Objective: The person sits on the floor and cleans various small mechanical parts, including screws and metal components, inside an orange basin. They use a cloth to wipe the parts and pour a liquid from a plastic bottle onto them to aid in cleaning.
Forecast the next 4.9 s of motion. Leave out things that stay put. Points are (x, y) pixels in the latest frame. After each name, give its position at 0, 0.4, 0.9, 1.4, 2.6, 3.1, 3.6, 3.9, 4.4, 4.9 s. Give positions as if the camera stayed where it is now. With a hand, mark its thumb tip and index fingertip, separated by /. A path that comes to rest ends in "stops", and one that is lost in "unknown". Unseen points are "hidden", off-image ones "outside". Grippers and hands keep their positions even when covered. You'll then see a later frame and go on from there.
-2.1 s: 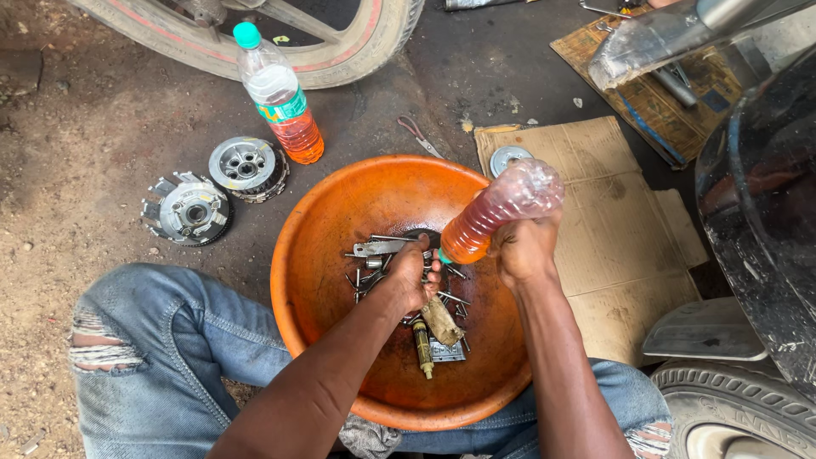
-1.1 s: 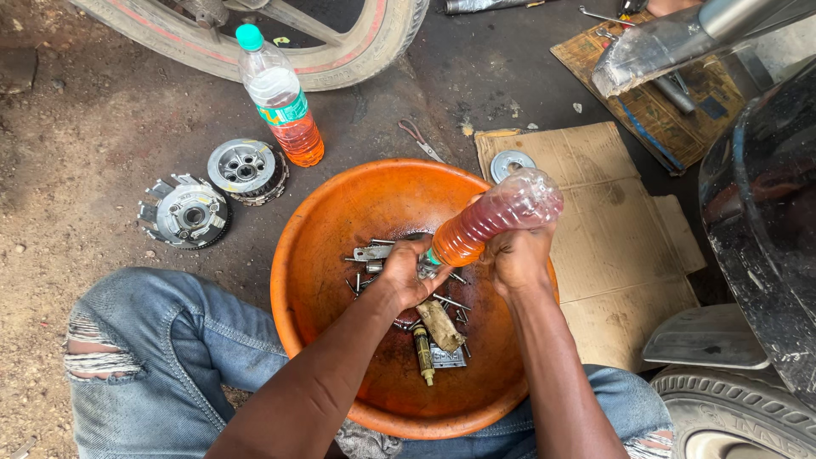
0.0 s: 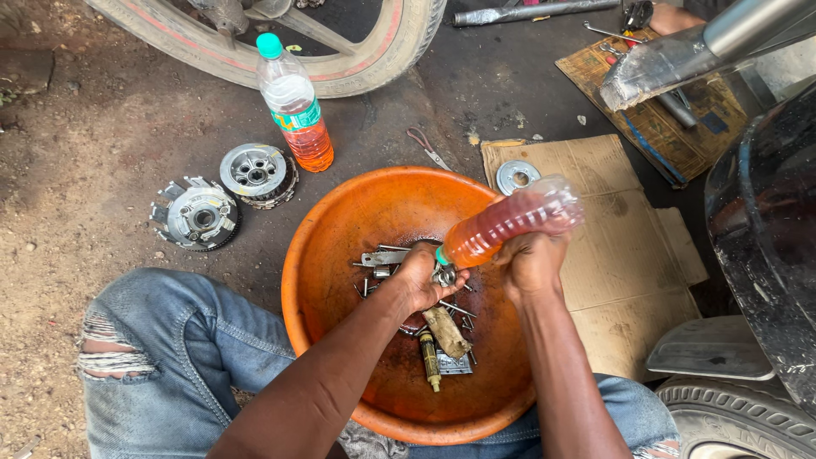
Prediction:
small ribbed bottle of orange liquid: (507, 223) (509, 210) (483, 214) (420, 130) stops
handful of small screws: hidden hidden hidden hidden hidden (563, 217) (575, 239) (568, 236) (566, 240) (565, 243)
left hand: (435, 256)/(453, 259) (439, 237)/(446, 243) (410, 222)/(412, 232) (401, 229)/(407, 237) (424, 247)/(422, 252) (505, 188)/(504, 199) (533, 177)/(530, 188) (525, 192)/(515, 209) (521, 178)/(520, 200) (529, 176)/(527, 190)
right hand: (508, 244)/(519, 199) (533, 216)/(527, 189) (506, 200)/(479, 201) (439, 120)/(411, 131) (451, 261)/(452, 252) (570, 206)/(559, 196) (571, 214)/(565, 219) (567, 213)/(560, 218) (565, 218)/(559, 222) (564, 221)/(557, 226)

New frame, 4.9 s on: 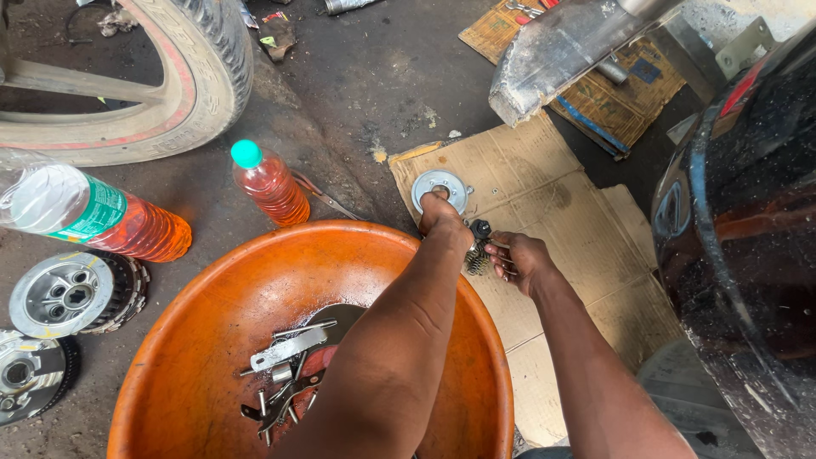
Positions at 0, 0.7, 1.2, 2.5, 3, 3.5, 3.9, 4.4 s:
handful of small screws: (505, 261) (479, 242) hidden hidden hidden hidden hidden hidden
beige folded rag: (369, 434) (369, 434) (369, 434) outside outside outside stops
grey sandpaper piece: outside outside outside outside outside outside outside (380, 329)
curved metal bracket: (277, 404) (277, 404) (277, 404) hidden hidden hidden (258, 432) (247, 400)
flat silver metal strip: (288, 349) hidden hidden (285, 419) (250, 404) stops
long steel bolt: (305, 329) hidden hidden (201, 435) outside stops
long steel bolt: hidden hidden hidden (276, 399) (264, 396) (285, 383) hidden hidden
left hand: (443, 190)/(449, 201) (441, 153)/(457, 163) (314, 318)/(306, 297) (283, 383)/(289, 387) (267, 346)/(277, 355) (285, 405)/(296, 358) (261, 400)/(269, 354) (236, 340)/(290, 356)
right hand: (499, 235)/(492, 241) (482, 218)/(476, 217) (362, 335)/(359, 307) outside/(333, 443) (388, 417)/(389, 378) outside outside/(338, 447) (382, 348)/(370, 330)

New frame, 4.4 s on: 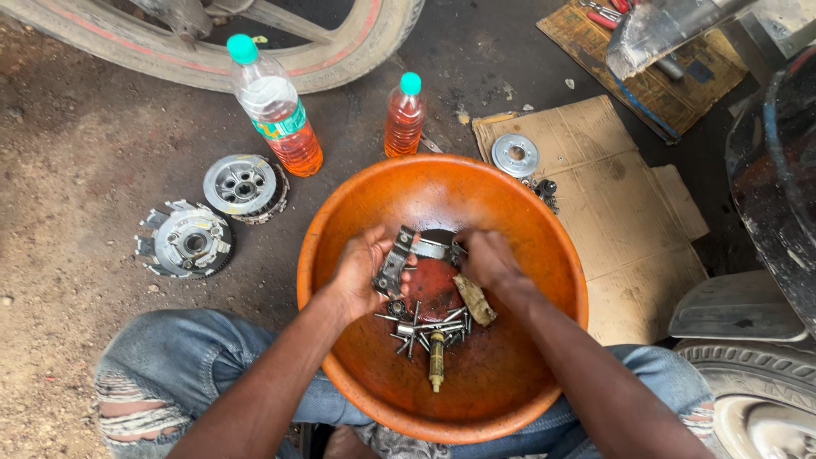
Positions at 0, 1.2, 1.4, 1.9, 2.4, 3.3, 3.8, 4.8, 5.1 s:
grey sandpaper piece: (458, 252) (426, 262) (432, 258) (431, 257) (437, 252) (440, 251) (431, 260) (438, 253) (447, 251)
curved metal bracket: (395, 263) (402, 286) (404, 281) (406, 282) (411, 278) (411, 277) (403, 282) (406, 273) (406, 274)
left hand: (380, 225)/(419, 241) (395, 232)/(416, 260) (398, 232)/(415, 254) (395, 233)/(410, 252) (393, 233)/(409, 251) (387, 233)/(424, 260) (389, 229)/(429, 257) (388, 225)/(429, 254) (395, 228)/(431, 252)
right hand: (473, 254)/(461, 243) (429, 268)/(437, 260) (430, 267)/(436, 265) (436, 260)/(439, 256) (433, 255)/(440, 256) (434, 259)/(437, 248) (430, 267)/(439, 253) (462, 277)/(439, 241) (476, 268)/(451, 241)

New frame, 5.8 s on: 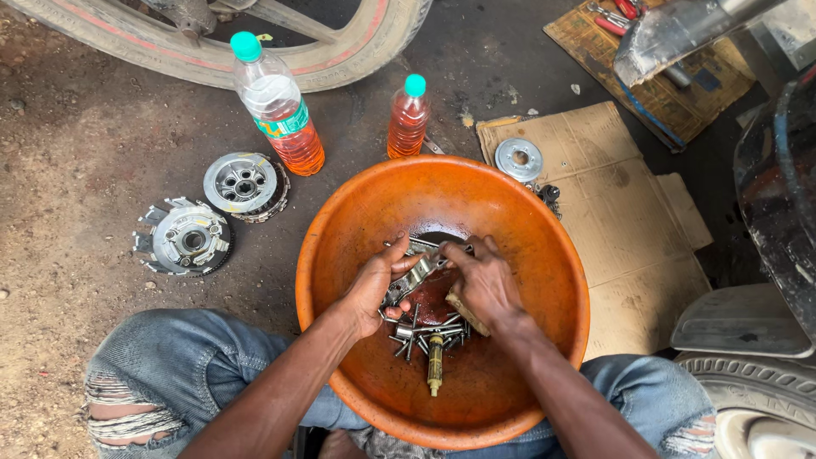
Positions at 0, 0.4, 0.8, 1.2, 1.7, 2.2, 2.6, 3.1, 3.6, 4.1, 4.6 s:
grey sandpaper piece: (440, 259) (438, 256) (459, 250) (460, 251) (438, 263) (431, 265) (444, 260) (442, 264) (432, 263) (442, 261) (468, 252)
left hand: (403, 234)/(434, 260) (400, 232)/(432, 260) (393, 226)/(429, 255) (373, 221)/(409, 246) (388, 231)/(417, 246) (387, 224)/(422, 242) (388, 233)/(412, 242) (398, 236)/(410, 235) (392, 230)/(418, 243) (400, 231)/(419, 240) (399, 233)/(430, 242)
right hand: (472, 281)/(443, 249) (470, 281)/(442, 253) (485, 267)/(474, 239) (449, 251)/(467, 243) (427, 272)/(442, 261) (424, 275)/(437, 272) (432, 270)/(434, 274) (435, 268)/(441, 267) (430, 271)/(434, 267) (437, 262)/(441, 261) (468, 251)/(477, 263)

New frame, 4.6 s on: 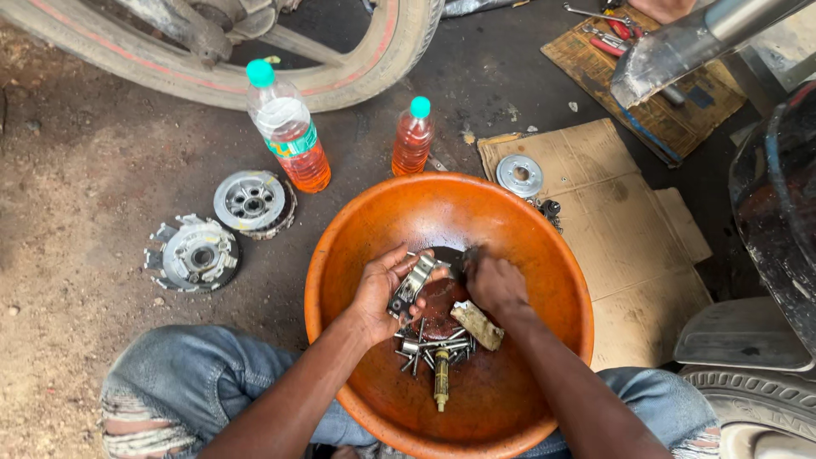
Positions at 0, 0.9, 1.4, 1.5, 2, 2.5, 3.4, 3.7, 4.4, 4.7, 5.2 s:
grey sandpaper piece: (469, 261) (419, 295) (413, 298) (413, 295) (409, 288) (406, 284) (450, 263) (469, 253) (416, 276) stops
curved metal bracket: (412, 284) (421, 265) (421, 260) (427, 265) (428, 257) (424, 253) (409, 267) (406, 269) (403, 263) stops
left hand: (403, 244)/(433, 252) (414, 249)/(433, 250) (410, 245)/(434, 244) (416, 248)/(439, 248) (377, 224)/(445, 252) (366, 221)/(440, 247) (401, 233)/(424, 244) (390, 228)/(418, 249) (384, 240)/(412, 253) stops
right hand: (469, 261)/(478, 273) (416, 310)/(420, 297) (420, 312)/(420, 298) (416, 309)/(421, 298) (411, 298)/(418, 294) (413, 294)/(420, 291) (456, 269)/(456, 253) (473, 257)/(488, 255) (416, 291)/(427, 271) (415, 294)/(416, 286) (416, 289)/(418, 273)

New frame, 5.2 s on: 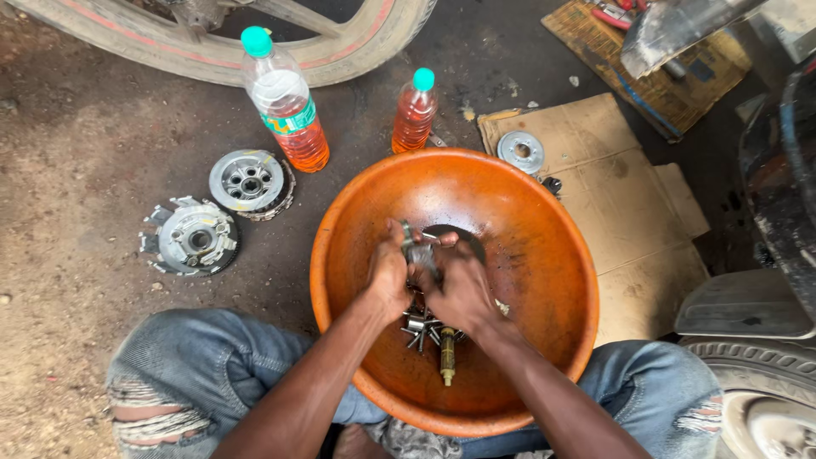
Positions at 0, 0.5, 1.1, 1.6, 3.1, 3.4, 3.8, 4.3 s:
grey sandpaper piece: (423, 258) (427, 266) (425, 266) (432, 253) (468, 234) (469, 246) (434, 273) (426, 292)
curved metal bracket: (407, 242) (412, 247) (409, 245) (413, 248) (412, 263) (415, 270) (420, 299) (413, 305)
left hand: (388, 225)/(421, 242) (398, 224)/(427, 242) (391, 220)/(420, 234) (393, 223)/(425, 241) (401, 231)/(443, 240) (410, 237)/(436, 253) (417, 228)/(445, 275) (402, 223)/(426, 253)
right hand: (422, 274)/(424, 258) (432, 279)/(431, 272) (428, 278)/(426, 266) (428, 268)/(425, 256) (473, 242)/(477, 230) (464, 256)/(468, 250) (444, 287)/(440, 271) (431, 300)/(421, 294)

